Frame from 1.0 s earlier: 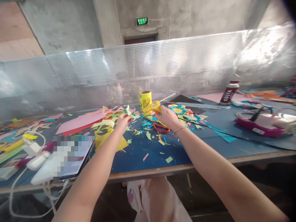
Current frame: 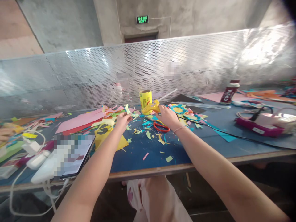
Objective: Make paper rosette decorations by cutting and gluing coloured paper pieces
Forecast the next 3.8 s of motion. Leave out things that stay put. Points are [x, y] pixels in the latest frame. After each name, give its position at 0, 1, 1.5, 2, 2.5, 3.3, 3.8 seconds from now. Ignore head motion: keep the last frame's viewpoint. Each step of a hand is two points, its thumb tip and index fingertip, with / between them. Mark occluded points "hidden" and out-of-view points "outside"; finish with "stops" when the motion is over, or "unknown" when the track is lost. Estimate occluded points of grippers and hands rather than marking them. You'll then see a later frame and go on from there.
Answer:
yellow hot glue gun: [151, 107] [150, 121] stops
light green paper garland: [129, 111] [129, 109] [135, 111] [137, 112] stops
small light green paper cutout: [148, 134] [147, 131] [145, 117] stops
left hand: [132, 114]/[130, 114] [133, 112]/[130, 112] [139, 115]/[136, 114] stops
right hand: [156, 113]/[158, 109] [146, 131]/[148, 130] [150, 112]/[152, 111] [149, 113]/[150, 112] stops

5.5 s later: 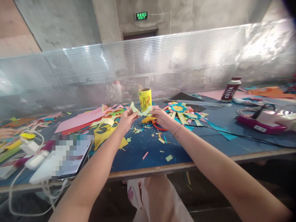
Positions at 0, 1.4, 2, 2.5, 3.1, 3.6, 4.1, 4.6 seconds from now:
light green paper garland: [136, 110] [137, 111] [138, 111] [134, 110] [128, 110] [125, 108] [125, 108] [133, 109]
small light green paper cutout: [147, 112] [148, 111] [148, 112] [146, 110] [136, 111] [131, 110] [133, 110] hidden
left hand: [139, 112]/[136, 112] [140, 112]/[137, 112] [141, 113]/[138, 112] [137, 112]/[133, 112] [129, 111]/[126, 109] [126, 108]/[122, 107] [128, 109]/[124, 109] [131, 110]/[131, 110]

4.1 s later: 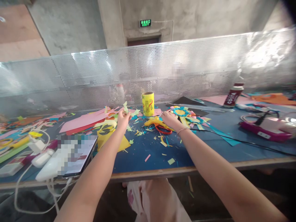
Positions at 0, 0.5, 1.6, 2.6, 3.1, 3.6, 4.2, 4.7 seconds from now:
yellow hot glue gun: [154, 122] [154, 122] hidden [162, 105] [162, 104] [158, 105] [154, 108] [154, 108]
light green paper garland: [129, 110] [136, 111] [138, 116] [145, 121] [144, 120] [137, 118] stops
left hand: [131, 111]/[127, 111] [134, 113]/[134, 113] [138, 117]/[137, 118] [148, 118]/[147, 118] [147, 118]/[147, 117] [138, 115]/[137, 114] stops
right hand: [163, 119]/[161, 121] [161, 114]/[157, 115] unknown

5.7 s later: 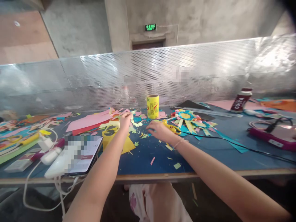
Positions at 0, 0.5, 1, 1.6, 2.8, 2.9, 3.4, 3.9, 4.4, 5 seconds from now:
light green paper garland: [134, 119] [132, 119] [133, 119] [146, 123] stops
small light green paper cutout: [136, 144] [137, 145] [141, 135] [152, 120] [152, 119] stops
left hand: [133, 114]/[132, 114] [131, 113]/[131, 113] [132, 114]/[133, 114] [146, 119]/[146, 119] [149, 120]/[148, 120] [149, 120]/[149, 120] [149, 120]/[149, 120] [149, 119]/[148, 119] [146, 118]/[145, 118] [149, 119]/[147, 118]
right hand: [148, 130]/[146, 131] [139, 144]/[137, 147] [144, 135]/[145, 139] [156, 117]/[157, 121] [155, 118]/[157, 122] [156, 118]/[157, 122] [156, 118]/[158, 122] [158, 114]/[156, 117] [160, 119]/[158, 117] [155, 118]/[157, 122]

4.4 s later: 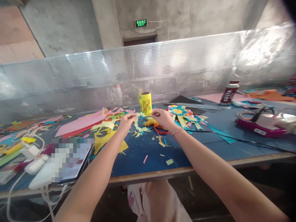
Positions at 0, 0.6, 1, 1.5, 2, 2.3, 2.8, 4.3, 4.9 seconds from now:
right hand: [152, 116]/[151, 115] [147, 116]/[149, 120] [145, 116]/[150, 120] [146, 116]/[151, 120] [147, 114]/[148, 116] [146, 117]/[147, 117] [146, 117]/[148, 115] [147, 116]/[150, 114] [149, 116]/[149, 116]

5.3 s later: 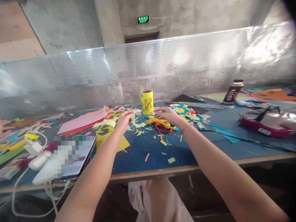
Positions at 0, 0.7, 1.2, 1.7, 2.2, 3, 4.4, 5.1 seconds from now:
yellow hot glue gun: [155, 121] [155, 121] [155, 120] [157, 115] [154, 105] [153, 105] [158, 118] [158, 118]
right hand: [156, 113]/[154, 112] [153, 125]/[159, 123] [153, 125]/[160, 121] [159, 119]/[163, 115] [158, 111]/[161, 107] [158, 111]/[160, 107] [138, 135]/[135, 133] [143, 128]/[141, 130]

